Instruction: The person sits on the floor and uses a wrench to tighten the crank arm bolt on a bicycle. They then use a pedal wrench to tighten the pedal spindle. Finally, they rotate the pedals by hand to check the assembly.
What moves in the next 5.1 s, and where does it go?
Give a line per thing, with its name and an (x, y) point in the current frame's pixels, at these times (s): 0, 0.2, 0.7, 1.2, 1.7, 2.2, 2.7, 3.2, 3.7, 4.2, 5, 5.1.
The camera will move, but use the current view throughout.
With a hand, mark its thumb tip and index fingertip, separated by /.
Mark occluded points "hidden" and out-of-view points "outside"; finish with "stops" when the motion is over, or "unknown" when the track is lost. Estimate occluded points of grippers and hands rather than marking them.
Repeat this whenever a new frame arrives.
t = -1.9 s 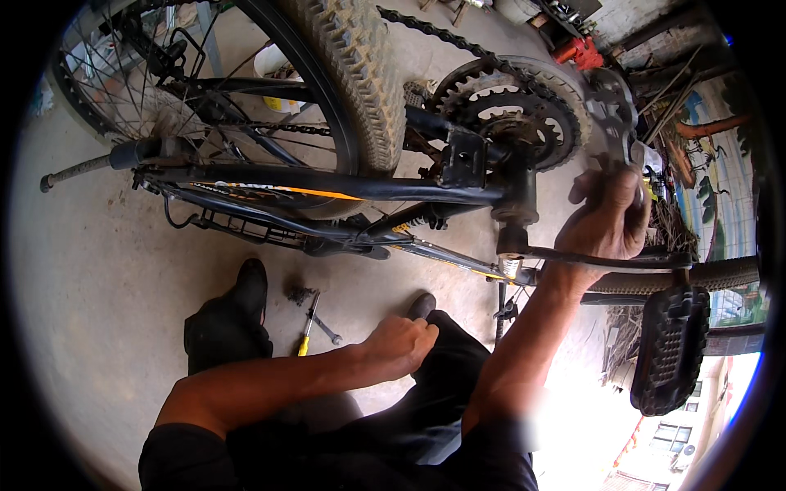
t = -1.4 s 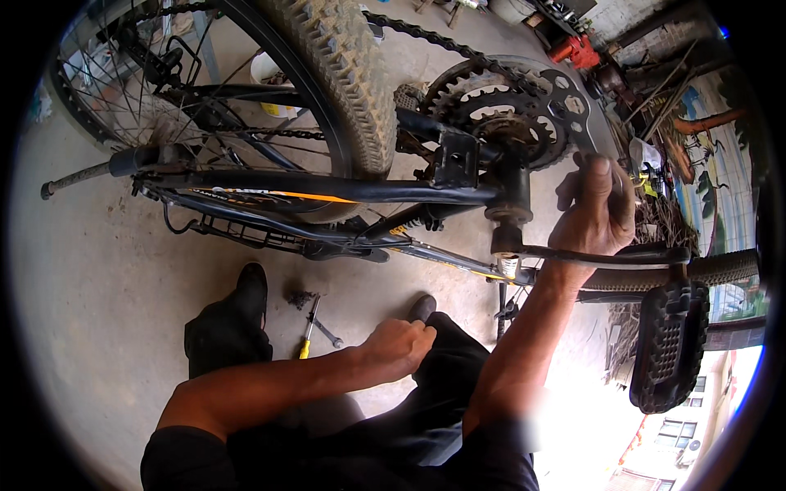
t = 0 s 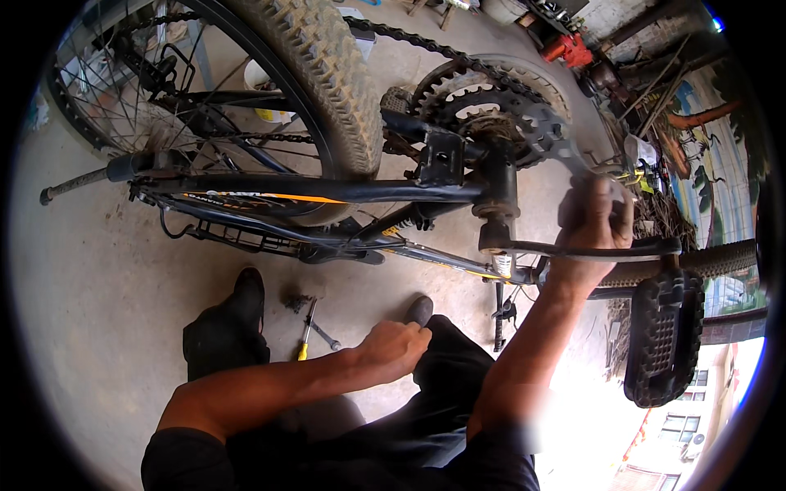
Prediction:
flat silver multi-hole wrench: (576, 166) (572, 169) (557, 171) (561, 176) (566, 178) (559, 174) (561, 179) (552, 175) (549, 181) (545, 185) (540, 190) (562, 185)
right hand: (599, 177)/(594, 173) (595, 181)/(595, 172) (572, 179)/(576, 174) (575, 179)/(579, 175) (578, 179)/(578, 176) (578, 178)/(576, 173) (578, 179)/(566, 183) (567, 180)/(565, 176) (566, 182)/(563, 182) (562, 186)/(560, 185) (554, 190)/(553, 189) (565, 190)/(565, 188)

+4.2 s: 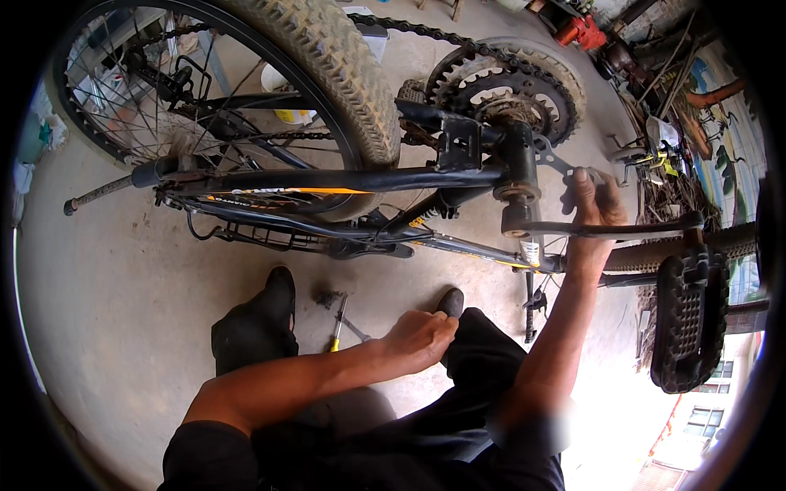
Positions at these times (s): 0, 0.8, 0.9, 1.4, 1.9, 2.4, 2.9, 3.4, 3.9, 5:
flat silver multi-hole wrench: (566, 168) (562, 173) (583, 167) (577, 165) (573, 161) (575, 172) (576, 175) (574, 182) (577, 181) (571, 180)
right hand: (583, 168)/(581, 167) (576, 173)/(574, 172) (586, 172)/(586, 170) (587, 168)/(588, 166) (581, 166)/(582, 164) (584, 175)/(585, 178) (585, 175)/(586, 181) (582, 177)/(584, 185) (584, 179)/(586, 184) (577, 184)/(580, 186)

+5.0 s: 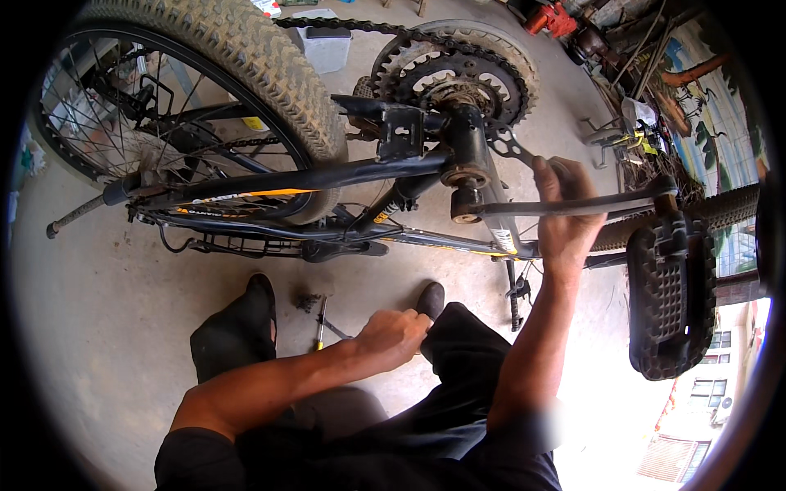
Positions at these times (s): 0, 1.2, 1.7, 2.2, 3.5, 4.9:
flat silver multi-hole wrench: (532, 161) (530, 148) (533, 155) (547, 145) (537, 132) (565, 156)
right hand: (538, 164)/(542, 166) (538, 150)/(542, 154) (541, 155)/(546, 161) (552, 146)/(550, 150) (544, 139)/(551, 131) (574, 150)/(579, 151)

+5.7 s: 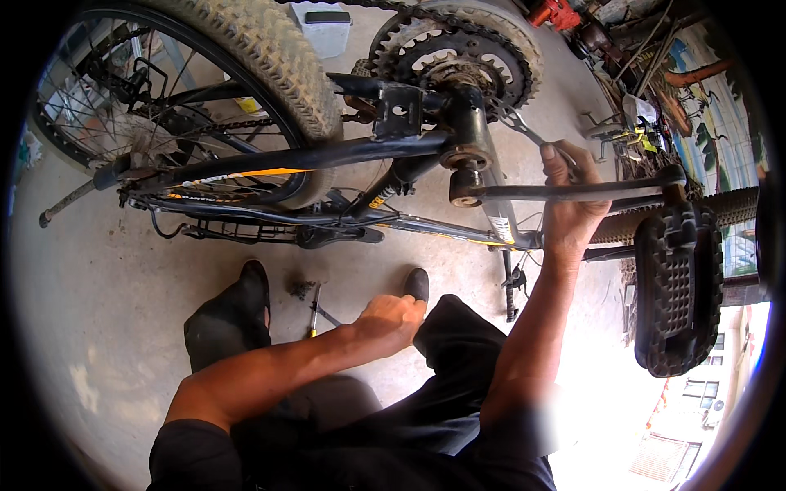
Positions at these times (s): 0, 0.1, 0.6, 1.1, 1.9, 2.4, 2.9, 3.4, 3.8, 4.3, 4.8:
flat silver multi-hole wrench: (540, 141) (544, 140) (555, 136) (536, 140) (533, 130) (534, 132) (536, 125) (539, 116) (537, 119) stops
right hand: (546, 147)/(552, 147) (551, 148)/(556, 147) (561, 142)/(565, 143) (543, 145)/(550, 148) (543, 135)/(548, 138) (543, 134)/(551, 139) (549, 128)/(556, 132) (550, 123)/(559, 126) (552, 128)/(560, 132) (557, 135)/(561, 134) (548, 128)/(549, 126)

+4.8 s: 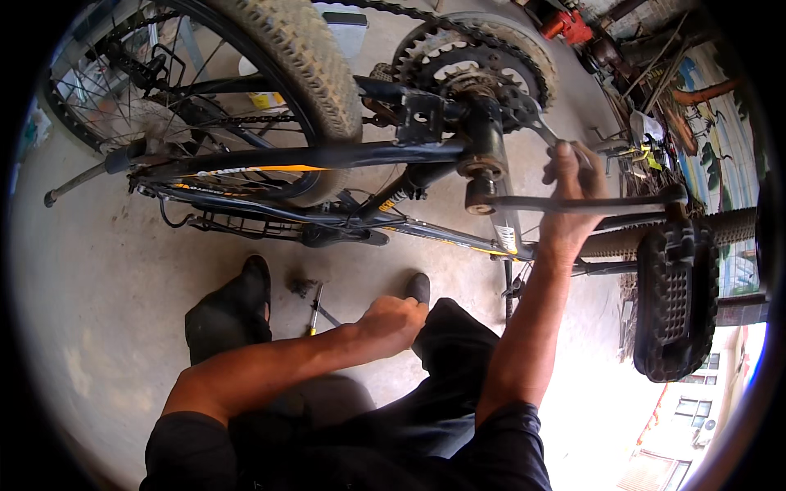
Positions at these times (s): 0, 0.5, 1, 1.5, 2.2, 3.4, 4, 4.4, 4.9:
flat silver multi-hole wrench: (551, 139) (561, 134) (548, 140) (573, 178) (486, 258) (307, 306) (323, 243) (350, 191) (367, 166)
left hand: (416, 323)/(414, 319) (428, 319)/(414, 319) (421, 323)/(416, 317) (417, 325)/(417, 320) (411, 306)/(404, 302) (284, 286)/(297, 301) (327, 231)/(330, 230) (359, 184)/(360, 175) (379, 163)/(380, 152)
right hand: (561, 141)/(561, 140) (581, 139)/(569, 138) (563, 144)/(561, 144) (585, 179)/(578, 179) (497, 263)/(493, 255) (310, 337)/(310, 327) (352, 326)/(354, 317) (360, 334)/(357, 331) (342, 321)/(347, 314)

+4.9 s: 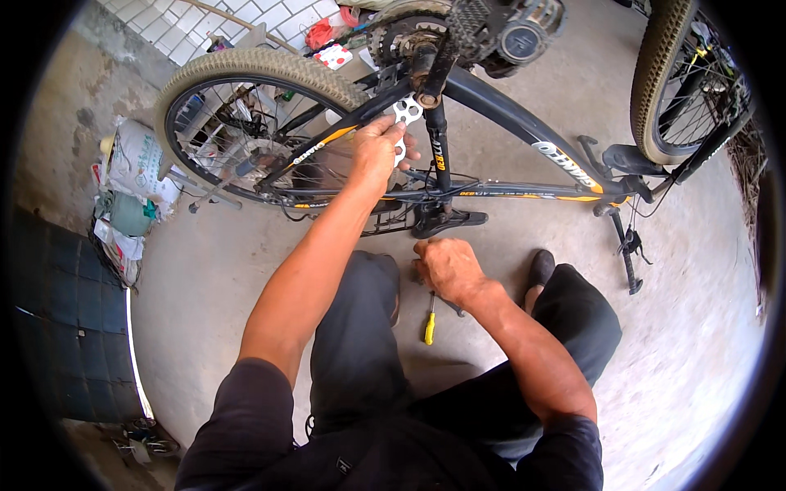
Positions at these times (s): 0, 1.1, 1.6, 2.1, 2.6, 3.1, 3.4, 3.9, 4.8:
flat silver multi-hole wrench: (400, 131) (424, 134) (425, 166) (442, 171) (479, 154) (505, 125) (498, 140) (469, 256) hidden
left hand: (403, 125)/(409, 121) (418, 128)/(430, 134) (420, 162)/(431, 159) (433, 169)/(448, 161) (409, 133)/(401, 122) (390, 113)/(381, 94) (383, 112)/(374, 94) (395, 155)/(377, 124) (357, 165)/(350, 154)
right hand: (420, 262)/(426, 257) (431, 264)/(432, 254) (433, 211)/(432, 207) (461, 173)/(433, 195) (490, 164)/(483, 163) (513, 135)/(513, 133) (506, 149)/(510, 147) (473, 253)/(477, 253) (461, 281)/(463, 275)

